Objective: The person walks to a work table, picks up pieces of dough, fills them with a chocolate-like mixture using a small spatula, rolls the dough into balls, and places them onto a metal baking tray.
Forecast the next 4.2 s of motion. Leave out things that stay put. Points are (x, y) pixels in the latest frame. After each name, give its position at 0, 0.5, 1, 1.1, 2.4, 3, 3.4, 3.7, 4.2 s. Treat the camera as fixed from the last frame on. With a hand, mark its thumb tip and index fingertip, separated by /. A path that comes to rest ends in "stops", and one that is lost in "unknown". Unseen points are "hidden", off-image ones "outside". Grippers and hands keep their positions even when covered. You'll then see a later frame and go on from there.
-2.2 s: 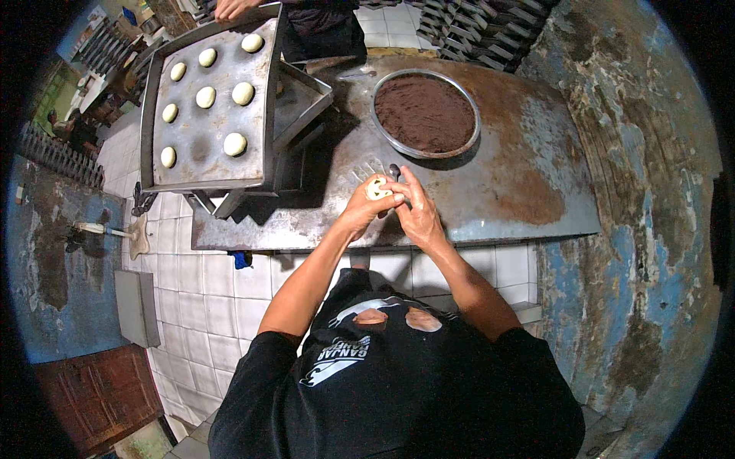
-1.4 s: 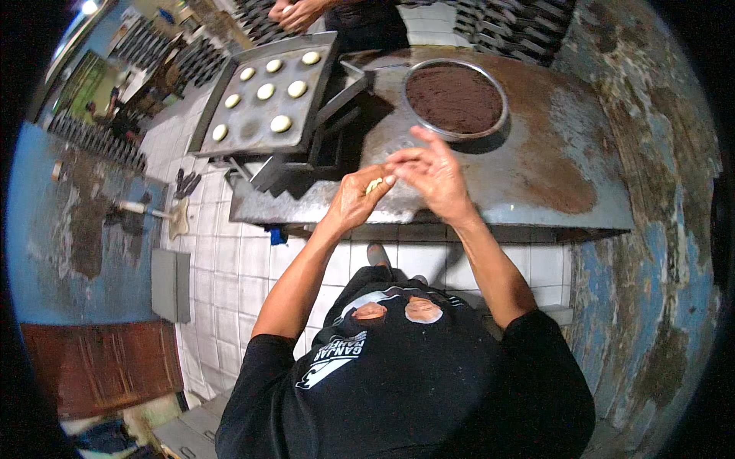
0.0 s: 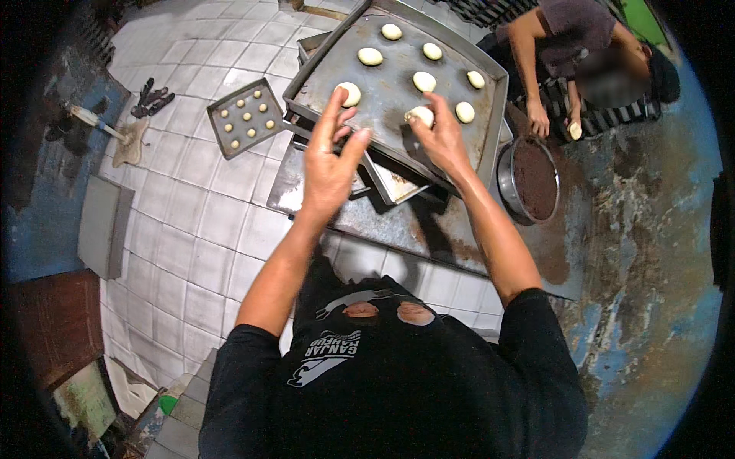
dark metal baking tray: (402, 85) (402, 85) (404, 89) (414, 90) (219, 115) (246, 118) (240, 112) stops
pale dough ball: (420, 117) (401, 123) (401, 123) (401, 123) (401, 123) (401, 123) (401, 123) (401, 123) hidden
left hand: (358, 134)/(336, 93) (249, 145)/(235, 122) (312, 75)/(291, 85) (307, 80)/(290, 92) (213, 159)/(216, 163) (250, 155)/(251, 163) (237, 156)/(244, 163) (222, 107)/(229, 111) (307, 80)/(318, 77)
right hand: (411, 123)/(417, 109) (390, 98)/(393, 82) (483, 144)/(503, 138) (477, 171)/(492, 164) (273, 190)/(280, 180) (284, 209)/(293, 201) (268, 197)/(277, 186) (225, 176)/(229, 181) (438, 146)/(449, 142)

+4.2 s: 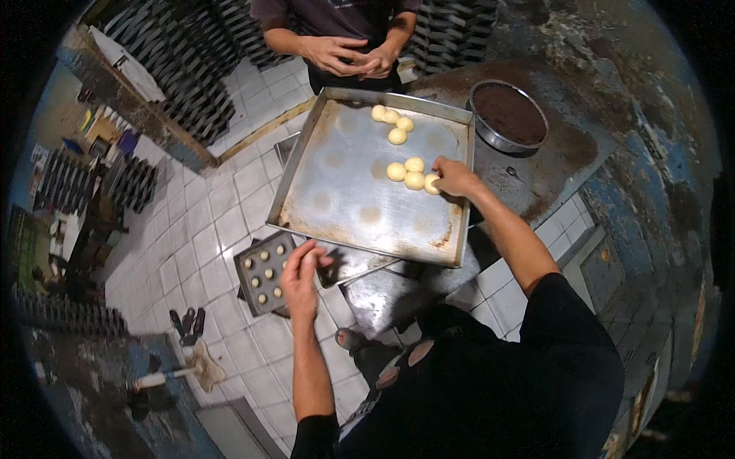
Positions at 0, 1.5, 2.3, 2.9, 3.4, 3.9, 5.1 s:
metal spoon: (518, 178) (518, 178) (517, 140) (514, 143) (518, 176) hidden (506, 183)
pale dough ball: (433, 182) (523, 264) (515, 177) (502, 145) (479, 160) (534, 155) (556, 198)
left hand: (313, 252)/(316, 239) (524, 262)/(519, 253) (525, 181)/(503, 163) (507, 149)/(494, 141) (486, 162)/(477, 157) (533, 163)/(519, 155) (561, 199)/(555, 210)
right hand: (439, 182)/(441, 169) (530, 253)/(527, 247) (531, 145)/(528, 148) (526, 146)/(522, 144) (533, 185)/(526, 174) (548, 157)/(539, 139) (565, 182)/(563, 181)

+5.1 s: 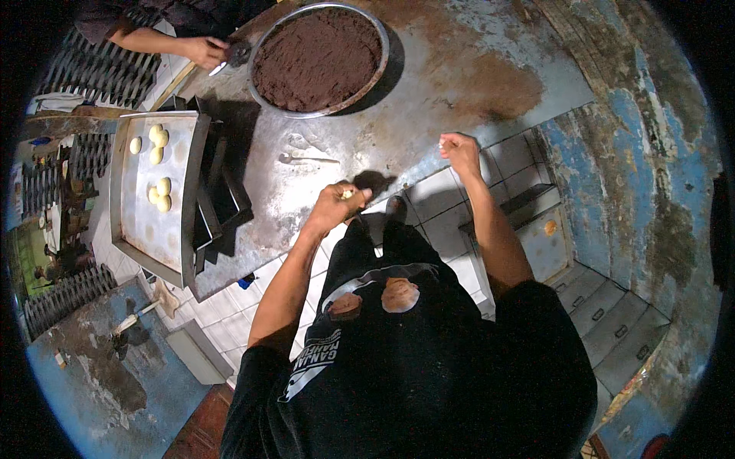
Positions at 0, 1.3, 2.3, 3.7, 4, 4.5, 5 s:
metal spoon: (310, 158) (310, 158) (310, 158) (310, 158) (310, 158) (294, 150) (297, 103)
pale dough ball: (347, 194) (185, 258) (172, 250) stops
pale dough ball: (163, 186) (163, 186) (163, 186) (315, 194) (314, 195) (301, 210) (267, 142)
left hand: (368, 190)/(361, 202) (169, 242)/(181, 212) (162, 305)/(153, 301) (288, 190)/(307, 200) (271, 203)/(302, 190) (311, 213)/(298, 194) (273, 144)/(259, 128)
right hand: (437, 142)/(441, 138) (182, 227)/(185, 234) (167, 247)/(158, 235) (321, 213)/(321, 205) (319, 203)/(315, 177) (310, 159)/(310, 152) (310, 109)/(310, 105)

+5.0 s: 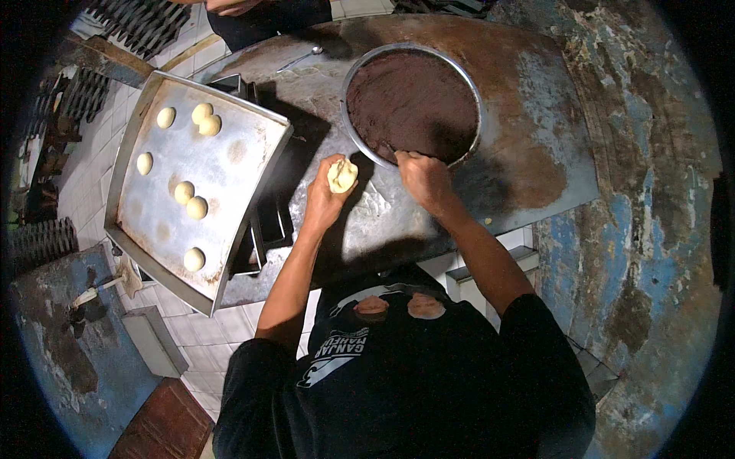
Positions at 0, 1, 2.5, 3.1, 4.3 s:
metal spoon: (396, 154) (395, 198) stops
pale dough ball: (342, 176) (378, 206) (372, 297) (357, 324) hidden
left hand: (356, 184)/(345, 161) (393, 222)/(381, 194) (405, 301)/(392, 283) (330, 340)/(343, 280) (166, 314)/(162, 305)
right hand: (404, 163)/(402, 157) (398, 207)/(401, 180) (419, 319)/(410, 289) (366, 351)/(369, 325) (162, 232)/(156, 210)

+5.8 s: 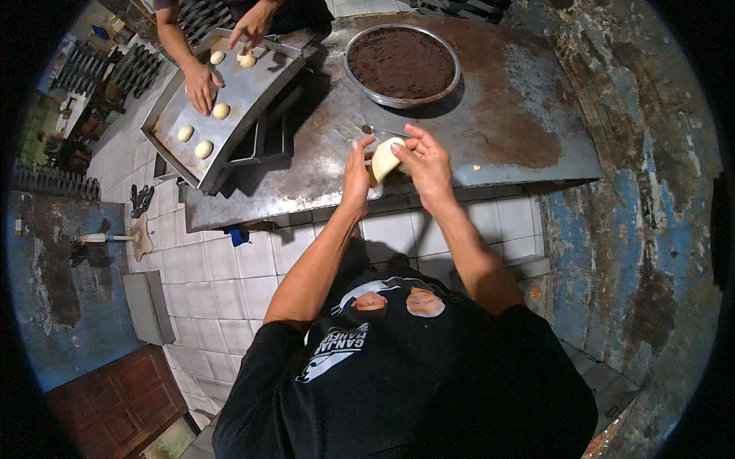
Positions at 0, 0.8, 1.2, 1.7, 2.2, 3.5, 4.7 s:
metal spoon: (380, 132) (375, 80) (368, 84) (367, 112) hidden (376, 150) (376, 150)
pale dough ball: (386, 158) (329, 93) (334, 91) (348, 106) (372, 131) (374, 176) (404, 134)
left hand: (359, 141)/(377, 146) (344, 102)/(336, 87) (349, 96)/(338, 86) (350, 112)/(343, 99) (393, 143)/(378, 122) (385, 168)/(389, 176) (387, 121)/(381, 100)
right hand: (397, 143)/(399, 132) (381, 90)/(384, 92) (375, 87)/(376, 93) (387, 126)/(380, 115) (396, 134)/(384, 105) (474, 166)/(487, 161) (414, 114)/(426, 103)

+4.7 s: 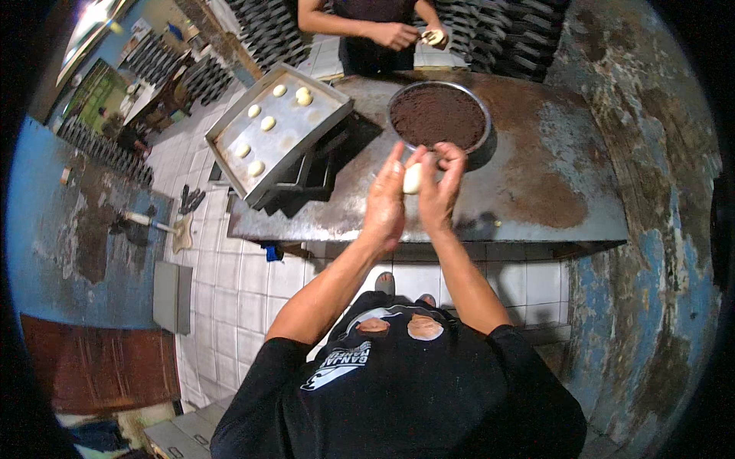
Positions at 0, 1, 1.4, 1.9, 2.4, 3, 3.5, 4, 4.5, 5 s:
pale dough ball: (412, 178) (294, 139) (289, 140) stops
pale dough ball: (305, 100) (305, 100) (305, 100) (322, 99) (360, 171) (404, 218) (361, 226) (353, 158) (360, 146) (351, 167)
left hand: (398, 165)/(400, 148) (236, 160)/(225, 153) (222, 181)/(219, 174) (246, 144)/(248, 137) (346, 152)/(356, 166) (395, 188)/(405, 199) (367, 231)/(368, 217) (366, 169)/(363, 153) (372, 156)/(367, 141) (366, 178)/(358, 160)
right hand: (421, 162)/(434, 153) (286, 132)/(289, 134) (290, 159)/(277, 151) (315, 100)/(324, 96) (361, 175)/(363, 168) (406, 214)/(410, 206) (378, 208)/(387, 204) (408, 206)/(420, 203) (400, 208)/(409, 204) (416, 215)/(419, 212)

